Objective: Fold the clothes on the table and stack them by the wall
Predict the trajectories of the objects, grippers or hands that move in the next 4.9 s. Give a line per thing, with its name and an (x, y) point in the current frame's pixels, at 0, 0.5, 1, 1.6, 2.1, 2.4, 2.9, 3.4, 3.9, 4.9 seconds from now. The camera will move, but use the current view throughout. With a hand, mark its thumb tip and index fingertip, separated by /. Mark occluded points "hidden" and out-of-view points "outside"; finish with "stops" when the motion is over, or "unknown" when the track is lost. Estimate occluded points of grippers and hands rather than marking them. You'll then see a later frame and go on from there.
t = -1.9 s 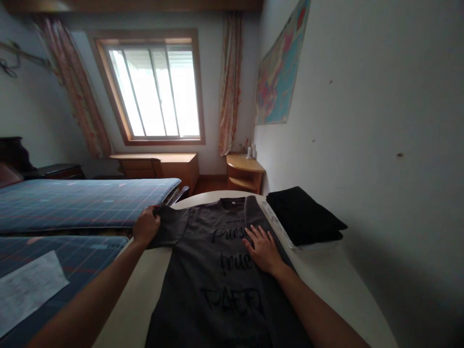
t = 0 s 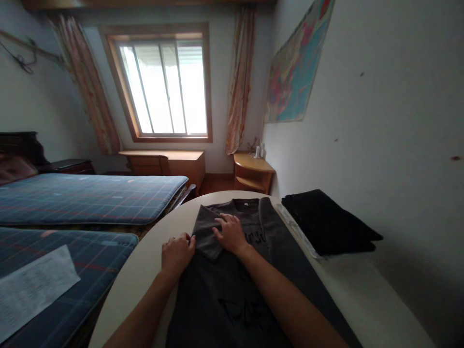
dark gray printed T-shirt: (243, 276) (243, 275) (242, 273) (247, 266) (251, 261) (250, 263) (253, 267) (256, 270) (261, 272) (254, 272)
left hand: (193, 239)/(189, 241) (194, 243)/(191, 238) (195, 243)/(196, 233) (195, 243)/(199, 241) (195, 245)/(198, 240) (197, 240)/(198, 234) (213, 250)/(218, 245) (243, 252)/(252, 249) (247, 262)/(251, 244) (224, 229)/(228, 224)
right hand: (215, 229)/(216, 221) (209, 233)/(213, 224) (234, 221)/(230, 218) (194, 224)/(194, 217) (194, 217)/(198, 209) (199, 218)/(199, 217) (213, 222)/(210, 205) (235, 217)/(229, 204) (248, 221)/(243, 210) (247, 238)/(242, 228)

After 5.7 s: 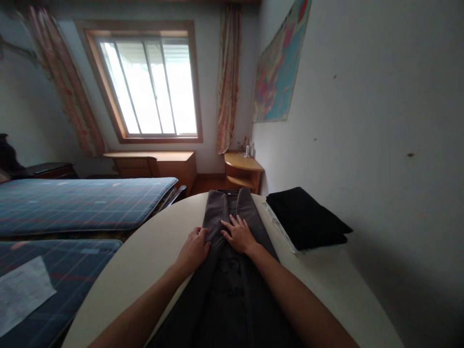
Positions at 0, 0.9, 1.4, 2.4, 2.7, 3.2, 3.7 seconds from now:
dark gray printed T-shirt: (229, 266) (234, 281) (239, 287) (239, 277) (239, 275) (233, 267) (233, 265)
left hand: (207, 242)/(209, 234) (207, 294)/(213, 261) (214, 311)/(220, 279) outside outside outside/(273, 345) outside/(270, 331)
right hand: (222, 232)/(222, 222) outside outside (234, 288)/(235, 282) (241, 285)/(242, 286) (233, 232)/(237, 235) (234, 221)/(236, 219)

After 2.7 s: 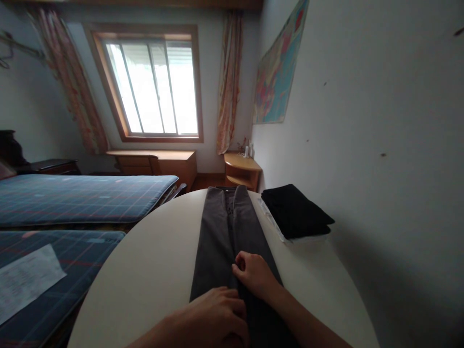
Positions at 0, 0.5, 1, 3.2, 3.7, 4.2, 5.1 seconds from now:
dark gray printed T-shirt: (232, 256) (228, 252) (228, 251) hidden hidden (234, 274) (232, 251)
left hand: outside (235, 327)/(258, 311) (237, 321)/(257, 301) unknown
right hand: (234, 265)/(235, 267) (229, 223)/(232, 226) (231, 213)/(232, 212) unknown

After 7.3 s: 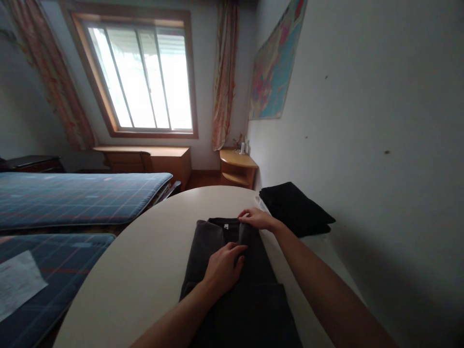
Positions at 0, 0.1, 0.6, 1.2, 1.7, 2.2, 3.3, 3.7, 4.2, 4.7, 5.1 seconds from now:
left hand: (242, 258)/(248, 248) (241, 256)/(247, 247) (241, 259)/(244, 248) (240, 261)/(244, 241) (226, 281)/(228, 271) (195, 299)/(198, 288) (201, 222)/(201, 212) (199, 219)/(201, 210) (218, 240)/(220, 225) (218, 256)/(222, 239) (214, 344)/(230, 298)
right hand: (240, 220)/(238, 221) (240, 221)/(237, 222) (238, 224)/(241, 221) (239, 230)/(240, 224) (250, 259)/(246, 255) (262, 296)/(258, 288) (247, 221)/(242, 216) (248, 216)/(241, 213) (228, 235)/(228, 223) (224, 252)/(226, 236) (230, 332)/(221, 284)

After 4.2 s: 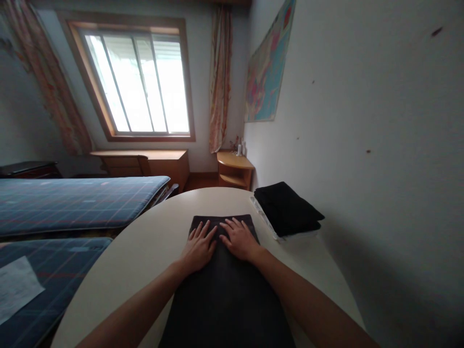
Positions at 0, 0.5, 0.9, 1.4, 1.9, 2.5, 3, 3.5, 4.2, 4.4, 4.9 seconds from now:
dark gray printed T-shirt: (225, 282) (224, 286) (225, 284) (225, 284) (223, 294) (223, 291) (222, 290) (221, 276) stops
left hand: (213, 240)/(215, 226) (213, 255)/(217, 239) (207, 337)/(222, 293) (195, 347)/(215, 334) outside (208, 248)/(205, 231) (198, 244)/(197, 237) (201, 214)/(201, 207) (202, 216)/(203, 212) stops
right hand: (223, 234)/(223, 223) (219, 251)/(220, 235) (222, 324)/(214, 281) (248, 338)/(229, 305) outside (235, 249)/(236, 233) (237, 242)/(241, 236) (240, 215)/(243, 208) (244, 223)/(253, 203) (247, 245)/(252, 214) (246, 238)/(257, 213)

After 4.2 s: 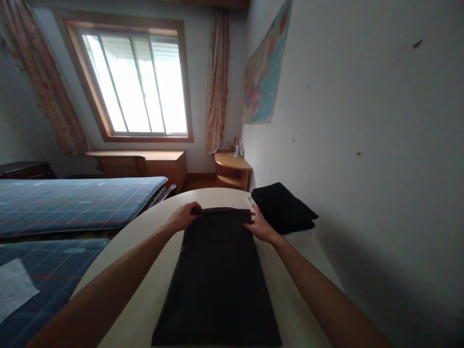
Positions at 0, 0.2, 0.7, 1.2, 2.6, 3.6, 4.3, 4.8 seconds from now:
dark gray printed T-shirt: (219, 276) (217, 277) (217, 276) (218, 276) (221, 297) (219, 297) (216, 299) (220, 299)
left hand: (199, 216)/(201, 212) (200, 217)/(202, 212) (201, 214)/(202, 211) (198, 216)/(198, 212) (176, 332)/(207, 308) (231, 267)/(232, 262) (259, 333)/(265, 304) (210, 296)/(217, 262)
right hand: (241, 222)/(249, 203) (243, 244)/(249, 214) (243, 237)/(254, 212) (244, 216)/(244, 211) (262, 287)/(254, 250) (253, 262)/(249, 253) (257, 258)/(248, 253) (229, 305)/(226, 262)

